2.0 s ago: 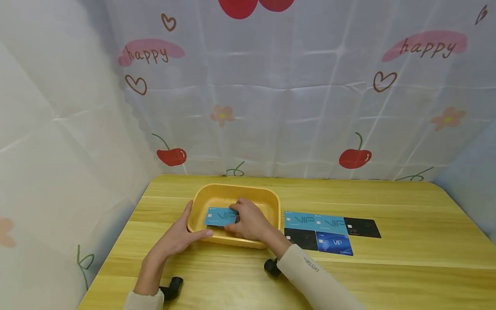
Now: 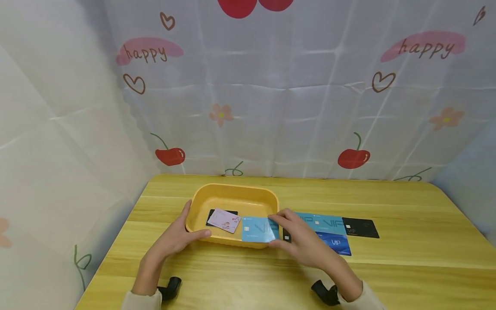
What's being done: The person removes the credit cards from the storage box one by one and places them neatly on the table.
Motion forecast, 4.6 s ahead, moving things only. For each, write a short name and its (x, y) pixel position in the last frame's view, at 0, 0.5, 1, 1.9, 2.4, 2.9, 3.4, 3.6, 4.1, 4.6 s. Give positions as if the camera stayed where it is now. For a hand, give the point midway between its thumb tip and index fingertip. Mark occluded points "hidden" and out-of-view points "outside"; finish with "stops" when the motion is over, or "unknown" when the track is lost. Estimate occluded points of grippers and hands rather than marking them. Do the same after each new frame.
light blue VIP card: (260, 230) (279, 236) (300, 244) (336, 254) (349, 250) (362, 252) (370, 251) stops
right hand: (268, 230) (285, 234) (306, 242) (342, 255) (355, 251) (370, 252) (377, 249) (378, 248) (378, 246) (373, 245)

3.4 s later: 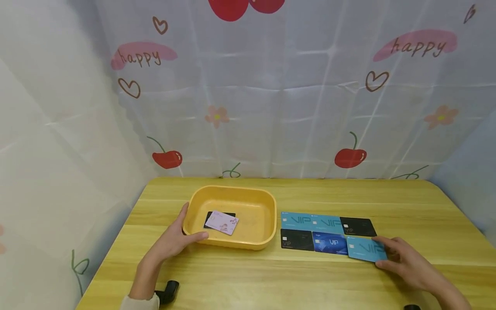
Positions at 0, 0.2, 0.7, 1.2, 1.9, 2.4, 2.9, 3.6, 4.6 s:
right hand: (375, 248) (376, 247) (375, 245) (371, 244) (371, 243) (371, 234) (346, 229) (288, 234) (243, 229)

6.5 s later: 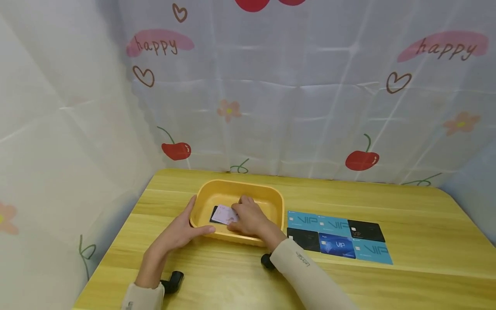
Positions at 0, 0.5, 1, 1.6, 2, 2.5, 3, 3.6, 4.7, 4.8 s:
pale pink floral card: (227, 216) (228, 216) (228, 215) (227, 211) (230, 212) (239, 218) (251, 224) (266, 228) (296, 250) (298, 252)
right hand: (231, 219) (232, 217) (232, 214) (231, 210) (234, 212) (243, 219) (255, 226) (270, 229) (298, 254) (299, 255)

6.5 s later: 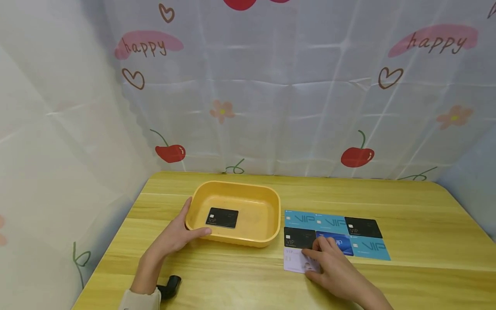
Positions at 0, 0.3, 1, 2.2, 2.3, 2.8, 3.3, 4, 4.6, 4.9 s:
right hand: (304, 264) (305, 265) (304, 262) (290, 240) (287, 238) (274, 228) (261, 223) (240, 216) (228, 213) (223, 213)

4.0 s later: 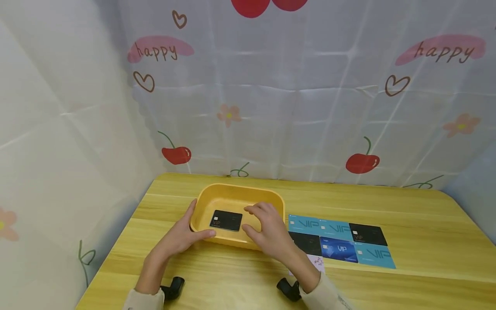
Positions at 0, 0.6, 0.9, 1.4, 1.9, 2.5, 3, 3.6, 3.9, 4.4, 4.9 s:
right hand: (245, 218) (233, 215) (228, 215) (227, 219) (231, 224) (230, 222) (229, 219) (227, 219) (225, 219) (225, 217) (228, 215)

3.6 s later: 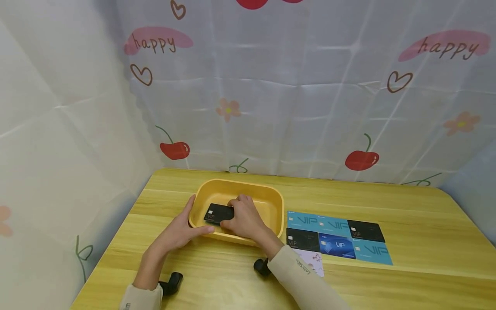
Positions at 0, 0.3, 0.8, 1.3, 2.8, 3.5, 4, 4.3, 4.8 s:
black VIP card: (221, 214) (219, 214) (219, 213) (222, 210) (267, 237) (309, 260) (324, 269) (333, 271) (343, 272)
right hand: (226, 215) (224, 215) (224, 214) (227, 212) (272, 240) (310, 263) (326, 273) (334, 274) (346, 274)

